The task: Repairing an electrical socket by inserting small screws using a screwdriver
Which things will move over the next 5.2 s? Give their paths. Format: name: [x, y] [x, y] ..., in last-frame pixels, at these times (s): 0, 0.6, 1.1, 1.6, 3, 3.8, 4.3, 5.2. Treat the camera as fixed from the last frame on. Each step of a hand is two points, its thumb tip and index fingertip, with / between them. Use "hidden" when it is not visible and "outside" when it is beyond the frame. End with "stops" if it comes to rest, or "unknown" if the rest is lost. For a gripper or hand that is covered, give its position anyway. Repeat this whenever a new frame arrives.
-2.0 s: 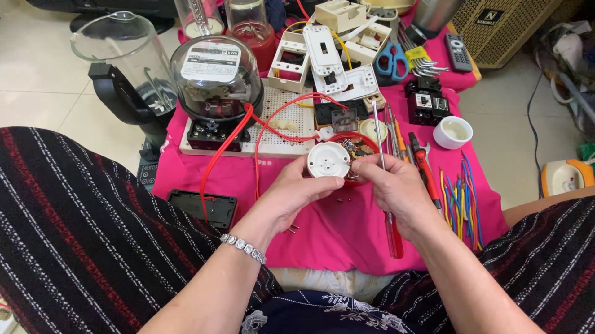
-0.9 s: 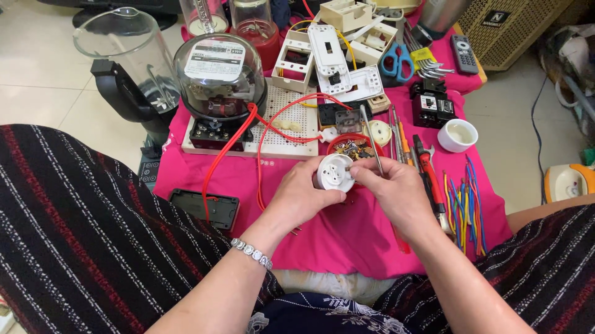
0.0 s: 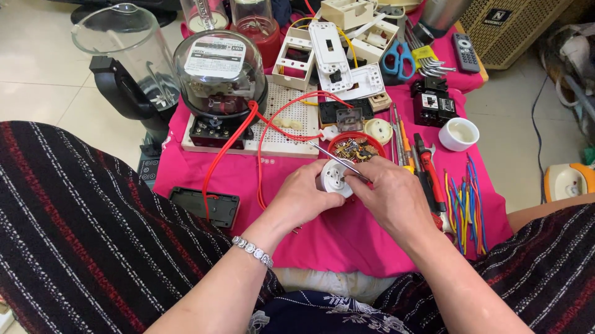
white round lamp socket: [337, 177] [336, 177] [334, 178] [333, 177] [324, 164] [331, 172] [333, 172] [336, 172]
long screwdriver with clear red handle: [375, 185] [374, 185] [371, 186] [370, 184] [402, 170] [362, 175] [374, 167] [395, 177]
left hand: [343, 206]/[333, 167] [343, 205]/[332, 167] [341, 202]/[336, 172] [333, 183]/[331, 164] [326, 147]/[322, 151] [327, 145]/[329, 157] stops
right hand: [349, 181]/[348, 176] [347, 179]/[347, 175] [342, 182]/[346, 178] [344, 179]/[344, 172] [377, 165]/[371, 157] [338, 174]/[335, 169] [351, 169]/[348, 160] [364, 160]/[362, 159]

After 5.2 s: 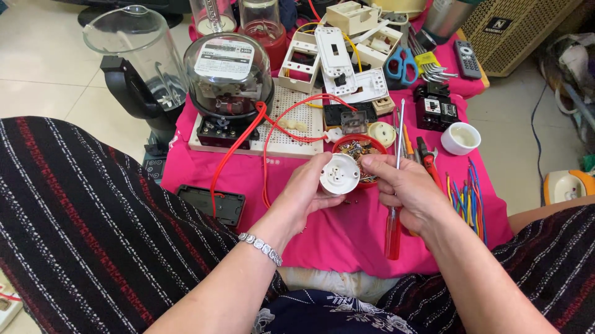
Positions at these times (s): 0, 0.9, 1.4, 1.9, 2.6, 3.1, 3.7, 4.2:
long screwdriver with clear red handle: [397, 180] [381, 182] [381, 182] [379, 184] [373, 186] [375, 178] [375, 185] [387, 169]
left hand: [332, 147]/[330, 163] [339, 160]/[336, 169] [339, 163]/[338, 167] [337, 163]/[339, 165] [343, 166]/[338, 159] [347, 172]/[338, 157] [340, 173]/[334, 158] [338, 166]/[332, 153]
right hand: [367, 163]/[365, 162] [352, 178]/[350, 171] [352, 179]/[349, 173] [349, 178]/[347, 174] [350, 178]/[340, 168] [357, 180]/[345, 167] [354, 179]/[342, 165] [360, 163]/[356, 153]

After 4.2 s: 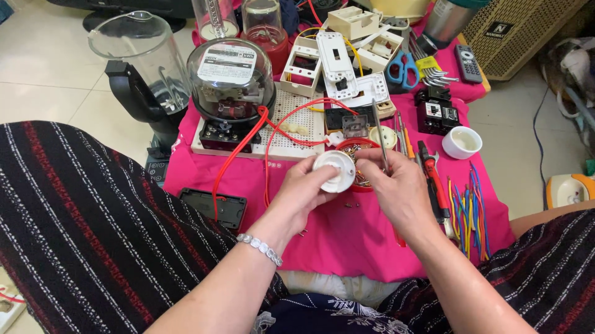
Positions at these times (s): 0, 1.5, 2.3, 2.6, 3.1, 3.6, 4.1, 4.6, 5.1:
white round lamp socket: [334, 172] [332, 179] [335, 182] [337, 182] [335, 182] [323, 178] [309, 161] [298, 147] [293, 152]
long screwdriver with clear red handle: [388, 173] [370, 186] [369, 185] [370, 185] [376, 182] [393, 177] [392, 176] [387, 186] [389, 191]
left hand: [339, 171]/[333, 157] [341, 179]/[337, 163] [349, 180]/[341, 167] [350, 182]/[340, 167] [346, 182]/[336, 167] [333, 177]/[324, 164] [316, 152]/[312, 158] [299, 135]/[302, 146] [297, 141]/[295, 151]
right hand: [360, 167]/[357, 157] [345, 182]/[341, 175] [348, 187]/[346, 185] [350, 186]/[349, 188] [359, 180]/[351, 171] [373, 172]/[365, 159] [371, 175]/[364, 162] [371, 189]/[363, 172] [374, 190]/[364, 179]

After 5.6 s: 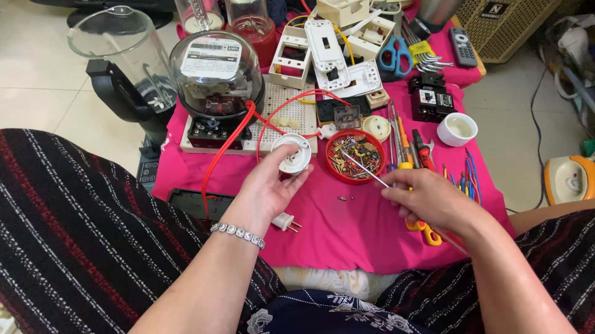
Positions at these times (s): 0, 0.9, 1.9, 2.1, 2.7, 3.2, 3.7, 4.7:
white round lamp socket: [291, 153] [292, 153] [293, 153] [293, 152] [283, 148] [283, 146] [296, 147] [306, 167]
long screwdriver with clear red handle: [404, 200] [405, 244] [406, 239] [404, 237] [369, 225] [363, 225] [361, 225] [368, 230]
small metal screw: [352, 197] [352, 197] [349, 193] [347, 182] [308, 182] [309, 184] [313, 183] hidden
left hand: [297, 143]/[292, 151] [294, 148]/[297, 149] [299, 145]/[293, 151] [299, 143]/[294, 149] [290, 140]/[279, 137] [289, 139]/[279, 134] [300, 137]/[301, 144] [317, 168]/[311, 153]
right hand: [390, 196]/[383, 189] [392, 236]/[377, 227] [393, 232]/[380, 218] [389, 225]/[376, 209] [354, 218]/[339, 203] [353, 219]/[337, 205] [346, 212]/[338, 195] [323, 154]/[312, 147]

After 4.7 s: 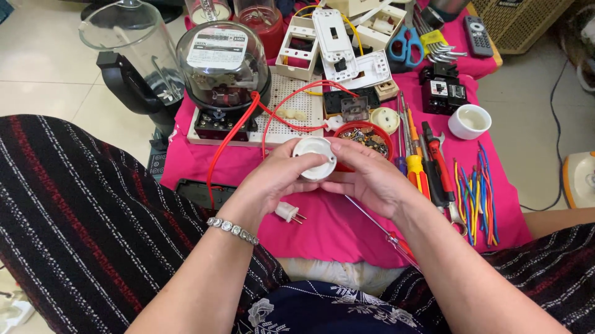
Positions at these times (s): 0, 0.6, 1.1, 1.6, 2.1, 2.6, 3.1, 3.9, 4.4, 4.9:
white round lamp socket: [313, 159] [308, 154] [314, 144] [309, 145] [319, 141] [325, 139] [324, 143] [319, 149] stops
left hand: [324, 159]/[319, 145] [322, 146]/[310, 140] [306, 135]/[301, 134] [307, 147]/[304, 141] [309, 141]/[307, 136] [305, 128]/[303, 129] [303, 132]/[308, 127] [305, 132]/[303, 129] [316, 150]/[318, 145] [316, 151]/[319, 146]
right hand: [331, 145]/[320, 138] [323, 141]/[318, 136] [326, 131]/[322, 126] [309, 152]/[314, 140] [332, 138]/[334, 136] [340, 131]/[341, 133] [337, 133]/[337, 135] [332, 134]/[334, 137] [326, 135]/[328, 140] [327, 135]/[329, 140]

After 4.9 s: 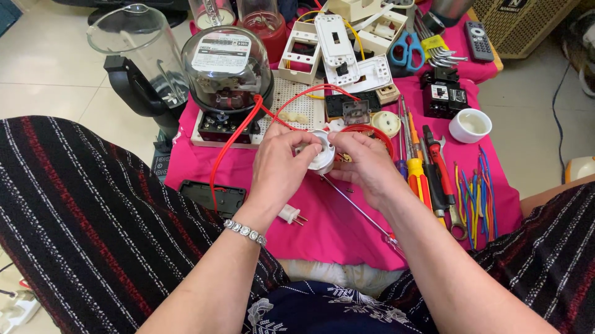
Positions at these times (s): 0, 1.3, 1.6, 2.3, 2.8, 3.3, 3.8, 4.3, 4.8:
white round lamp socket: [320, 152] [320, 151] [319, 145] [317, 148] [298, 142] [295, 136] stops
left hand: [315, 151]/[318, 147] [316, 149]/[320, 142] [336, 163]/[326, 141] [323, 155]/[318, 142] [288, 133]/[289, 134] stops
right hand: [326, 135]/[328, 140] [326, 135]/[329, 139] [334, 132]/[337, 138] [325, 132]/[326, 141] [341, 136]/[338, 135] [323, 184]/[322, 178] [321, 181]/[323, 178] [315, 177]/[323, 177] [317, 172]/[315, 170]

